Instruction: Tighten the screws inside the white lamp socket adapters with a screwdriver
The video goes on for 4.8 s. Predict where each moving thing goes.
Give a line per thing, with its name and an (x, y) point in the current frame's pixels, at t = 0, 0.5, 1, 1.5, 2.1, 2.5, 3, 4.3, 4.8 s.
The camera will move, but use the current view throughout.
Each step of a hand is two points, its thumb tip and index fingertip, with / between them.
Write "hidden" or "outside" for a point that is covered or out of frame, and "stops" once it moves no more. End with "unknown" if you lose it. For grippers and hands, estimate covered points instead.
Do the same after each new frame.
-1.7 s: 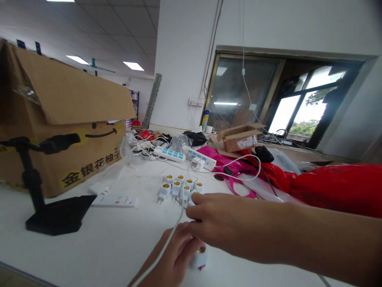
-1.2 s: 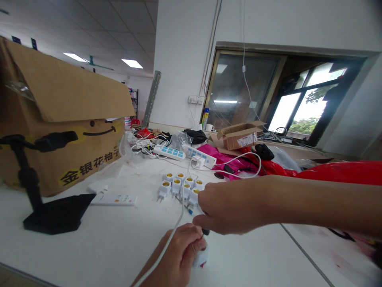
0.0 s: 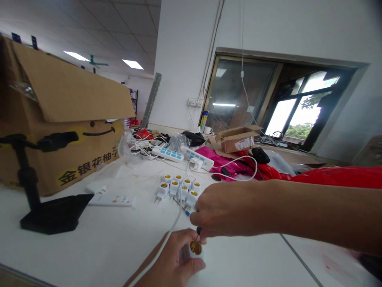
black and yellow screwdriver: (199, 228) (199, 230) (198, 231) (198, 233) (198, 232) (198, 232) (197, 231) (193, 235) (196, 228)
white lamp socket adapter: (195, 251) (194, 251) (189, 256) (194, 252) (187, 257) (195, 260) (194, 252) stops
left hand: (198, 266)/(198, 238) (198, 264)/(198, 244) (199, 265)/(196, 241) (199, 268)/(201, 243) (199, 263)/(192, 243) (195, 242)/(194, 245) (205, 267)/(199, 250) (201, 265)/(199, 243) (202, 265)/(199, 239)
right hand: (210, 232)/(208, 224) (206, 235)/(195, 234) (195, 241)/(195, 238) (215, 231)/(208, 226) (196, 241)/(187, 238) (202, 244)/(187, 236) (214, 233)/(202, 237) (213, 238)/(200, 237) (212, 230)/(200, 235)

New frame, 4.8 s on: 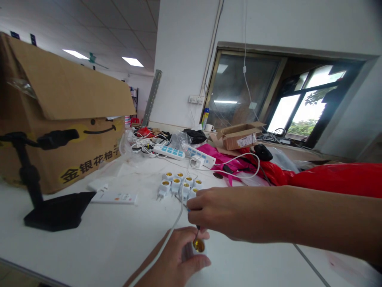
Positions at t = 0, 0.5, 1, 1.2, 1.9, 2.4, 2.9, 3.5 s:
black and yellow screwdriver: (199, 226) (200, 226) (201, 226) (205, 226) (243, 199) (238, 198) (236, 195) (232, 196)
white lamp socket adapter: (196, 249) (196, 248) (195, 248) (198, 248) (232, 225) (225, 223) stops
left hand: (205, 261)/(202, 236) (203, 260)/(196, 241) (203, 260)/(200, 237) (209, 266)/(207, 238) (246, 241)/(245, 227) (238, 235)/(235, 221) (239, 236)/(236, 219) (238, 235)/(239, 222)
right hand: (215, 228)/(204, 232) (211, 236)/(197, 234) (215, 227)/(208, 230) (219, 229)/(207, 234) (239, 193)/(239, 183) (237, 190)/(236, 183) (233, 189)/(237, 180) (239, 188)/(232, 183)

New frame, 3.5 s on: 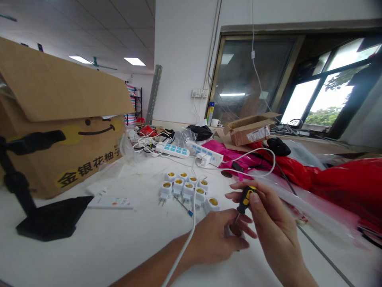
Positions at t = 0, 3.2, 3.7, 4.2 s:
black and yellow screwdriver: (244, 203) (234, 209) (237, 209) (239, 210)
left hand: (253, 252)/(254, 234) (258, 263)/(246, 231) (257, 266)/(247, 232) (259, 266)/(247, 233)
right hand: (253, 193)/(244, 186) (261, 206)/(230, 214) unknown

